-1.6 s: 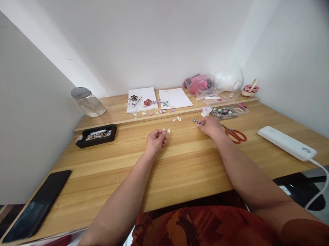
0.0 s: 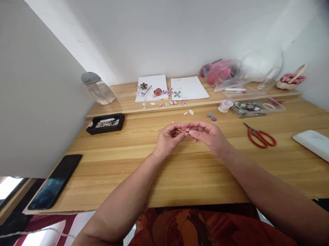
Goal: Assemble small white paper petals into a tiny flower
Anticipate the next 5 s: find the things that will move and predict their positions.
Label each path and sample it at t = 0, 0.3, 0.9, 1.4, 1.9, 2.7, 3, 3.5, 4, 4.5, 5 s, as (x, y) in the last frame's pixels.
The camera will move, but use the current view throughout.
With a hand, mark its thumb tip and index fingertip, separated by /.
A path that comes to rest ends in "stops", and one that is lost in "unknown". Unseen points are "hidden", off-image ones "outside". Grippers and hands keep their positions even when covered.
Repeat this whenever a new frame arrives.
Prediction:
small purple bead: (188, 130) (188, 131) (186, 132) (185, 133) (187, 131) (187, 133) (187, 134) (187, 136) (184, 141) (185, 142) (195, 133)
left hand: (190, 133)/(188, 127) (190, 134)/(188, 128) (189, 132)/(187, 130) (187, 130)/(184, 133) (185, 130)/(184, 126) (188, 132)/(185, 132) (188, 131)/(185, 132) (188, 131)/(184, 134) (188, 131)/(185, 133) (179, 125)/(177, 127) (165, 119)/(163, 122)
right hand: (189, 131)/(186, 126) (188, 133)/(185, 128) (187, 134)/(189, 132) (185, 135)/(186, 133) (187, 133)/(188, 131) (187, 134)/(188, 134) (186, 134)/(186, 134) (188, 135)/(187, 135) (187, 141)/(183, 139) (185, 142)/(185, 141) (194, 135)/(193, 134)

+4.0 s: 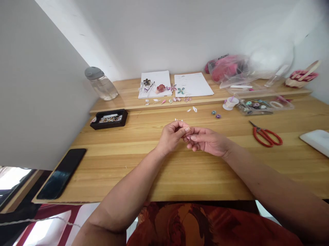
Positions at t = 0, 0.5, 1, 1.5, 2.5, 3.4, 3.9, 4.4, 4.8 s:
small purple bead: (188, 138) (188, 139) (198, 130) hidden hidden hidden (216, 123) stops
small white paper petal: hidden hidden hidden hidden hidden (182, 121) (182, 121) (176, 120) (179, 131)
left hand: (193, 127)/(188, 130) (183, 121)/(180, 123) (169, 115)/(166, 118) (170, 116)/(168, 119) (165, 113)/(162, 117) (184, 124)/(181, 125) (185, 123)/(181, 125) (180, 120)/(176, 123) (179, 130)/(183, 124)
right hand: (190, 138)/(187, 136) (189, 139)/(188, 138) (197, 132)/(196, 131) (203, 128)/(200, 128) (212, 124)/(207, 121) (199, 124)/(195, 113) (183, 125)/(186, 127) (192, 122)/(192, 124) (193, 119)/(193, 121)

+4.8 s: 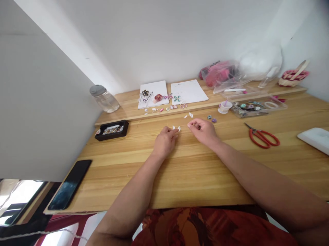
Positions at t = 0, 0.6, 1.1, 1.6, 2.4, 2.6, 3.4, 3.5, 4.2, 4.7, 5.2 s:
small white paper petal: (175, 137) (181, 153) (186, 166) (181, 201) (193, 136) (193, 144) (191, 145) (190, 142) (181, 131) stops
left hand: (176, 136)/(180, 130) (182, 139)/(182, 135) (188, 187)/(186, 167) (177, 208)/(181, 204) (193, 137)/(188, 140) (194, 143)/(190, 145) (191, 144)/(188, 146) (190, 141)/(187, 142) (182, 131)/(180, 133) stops
right hand: (189, 125)/(189, 127) (189, 125)/(189, 126) (189, 125)/(188, 126) (188, 128)/(188, 129) (184, 130)/(181, 131) (184, 131)/(181, 133) (182, 132)/(183, 133) (182, 132)/(183, 133) (182, 130)/(184, 132) (181, 131)/(183, 133) (182, 129)/(186, 131)

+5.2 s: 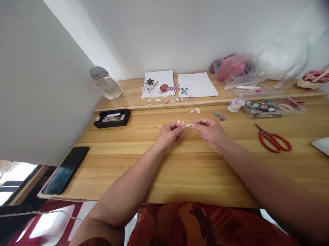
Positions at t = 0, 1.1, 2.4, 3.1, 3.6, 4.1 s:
right hand: (189, 124)/(192, 127) (190, 123)/(195, 127) (185, 129)/(188, 132) (190, 123)/(192, 126) stops

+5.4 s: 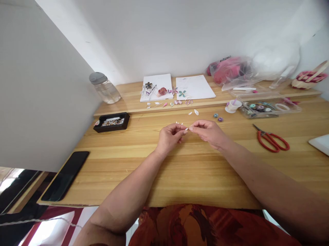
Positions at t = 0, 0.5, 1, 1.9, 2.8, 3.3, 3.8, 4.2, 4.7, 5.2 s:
small white paper petal: (187, 129) (186, 130) (187, 129) (186, 130) (186, 130) (185, 129) (186, 130) (189, 128) (192, 123) (191, 124)
left hand: (189, 130)/(186, 130) (189, 131)/(185, 132) (190, 131)/(186, 132) (188, 132)/(186, 133) (189, 130)/(185, 131) (188, 129)/(184, 131) (181, 125)/(185, 128) (172, 118)/(178, 125) (177, 121)/(183, 127) (181, 126)/(185, 129)
right hand: (188, 127)/(191, 131) (186, 129)/(188, 130) (188, 126)/(190, 130) (188, 130)/(187, 132) (188, 127)/(189, 129) (186, 127)/(188, 130) (188, 127)/(190, 130) (190, 126)/(196, 129) (193, 124)/(200, 127) (191, 123)/(199, 127)

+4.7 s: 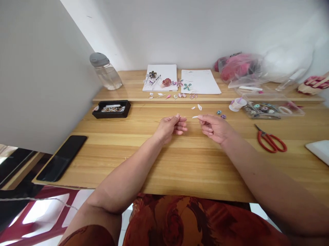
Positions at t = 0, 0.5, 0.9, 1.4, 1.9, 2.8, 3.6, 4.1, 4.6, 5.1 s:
small white paper petal: (195, 117) (194, 118) (190, 122) (189, 124) (188, 125) (189, 124) (190, 121) (190, 123) stops
left hand: (180, 114)/(186, 120) (184, 119)/(187, 122) (183, 117)/(186, 123) (175, 111)/(180, 117) (181, 110)/(184, 120) (191, 125)/(188, 125) (191, 121)/(186, 124) (192, 123)/(187, 125) (191, 121)/(188, 125) (188, 119)/(188, 125)
right hand: (197, 117)/(204, 121) (195, 117)/(202, 122) (192, 120)/(196, 123) (191, 120)/(196, 124) (190, 121)/(193, 125) (190, 122)/(193, 126) (191, 121)/(191, 123) (190, 120)/(193, 125) stops

